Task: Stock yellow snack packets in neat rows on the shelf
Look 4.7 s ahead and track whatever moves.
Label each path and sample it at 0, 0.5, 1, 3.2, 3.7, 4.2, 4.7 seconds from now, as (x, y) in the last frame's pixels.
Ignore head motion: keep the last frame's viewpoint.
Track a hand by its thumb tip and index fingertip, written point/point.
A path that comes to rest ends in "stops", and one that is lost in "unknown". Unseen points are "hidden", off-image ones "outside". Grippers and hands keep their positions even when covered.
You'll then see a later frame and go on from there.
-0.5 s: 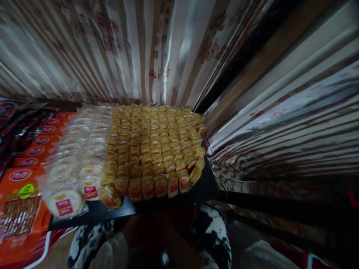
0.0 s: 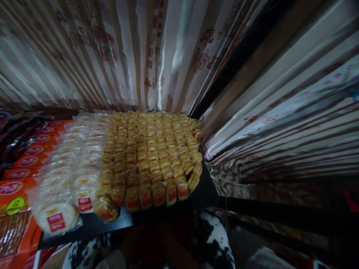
yellow snack packet: hidden hidden (178, 262) (196, 180) (195, 179) (196, 178) (192, 176)

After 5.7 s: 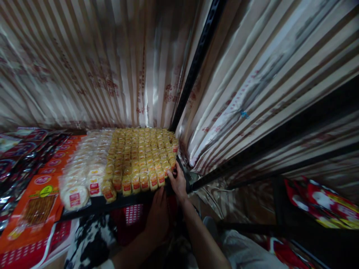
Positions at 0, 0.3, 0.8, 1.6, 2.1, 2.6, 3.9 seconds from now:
left hand: (162, 209)/(166, 194) (163, 201)/(163, 188) (163, 196)/(165, 184) (157, 200)/(159, 186) (151, 197)/(150, 183) (139, 198)/(140, 183) (110, 192)/(101, 181)

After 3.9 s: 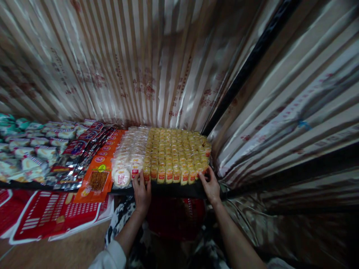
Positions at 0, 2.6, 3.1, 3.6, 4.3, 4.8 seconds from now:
yellow snack packet: hidden hidden hidden (178, 223) (199, 189) (217, 156)

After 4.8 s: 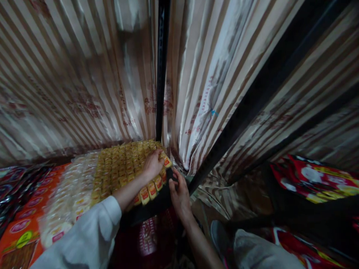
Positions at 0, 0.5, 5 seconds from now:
left hand: (162, 159)/(164, 151) (165, 157)/(167, 153) (150, 238)/(148, 236)
right hand: (172, 179)/(174, 170) (172, 171)/(170, 166) (143, 243)/(145, 238)

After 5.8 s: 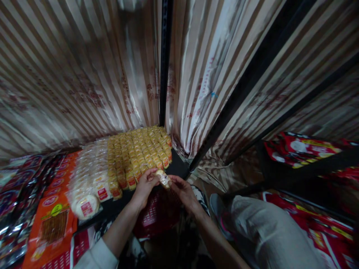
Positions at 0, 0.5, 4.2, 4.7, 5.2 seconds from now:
yellow snack packet: (163, 179) (173, 171) (171, 144) stops
left hand: (162, 175)/(158, 170) (173, 163)/(171, 162) unknown
right hand: (168, 182)/(166, 178) (180, 169)/(174, 172) unknown

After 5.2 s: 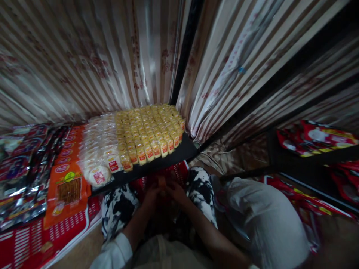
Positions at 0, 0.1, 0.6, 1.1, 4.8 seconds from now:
yellow snack packet: (162, 183) (163, 185) (175, 174) (190, 132) (184, 129)
left hand: (165, 187)/(163, 182) (166, 189)/(164, 184) (171, 172)/(172, 165) (187, 132)/(188, 124) (162, 178)/(162, 180)
right hand: (165, 187)/(164, 183) (166, 190)/(165, 185) (180, 177)/(175, 171) (198, 151)/(197, 142) (169, 185)/(167, 181)

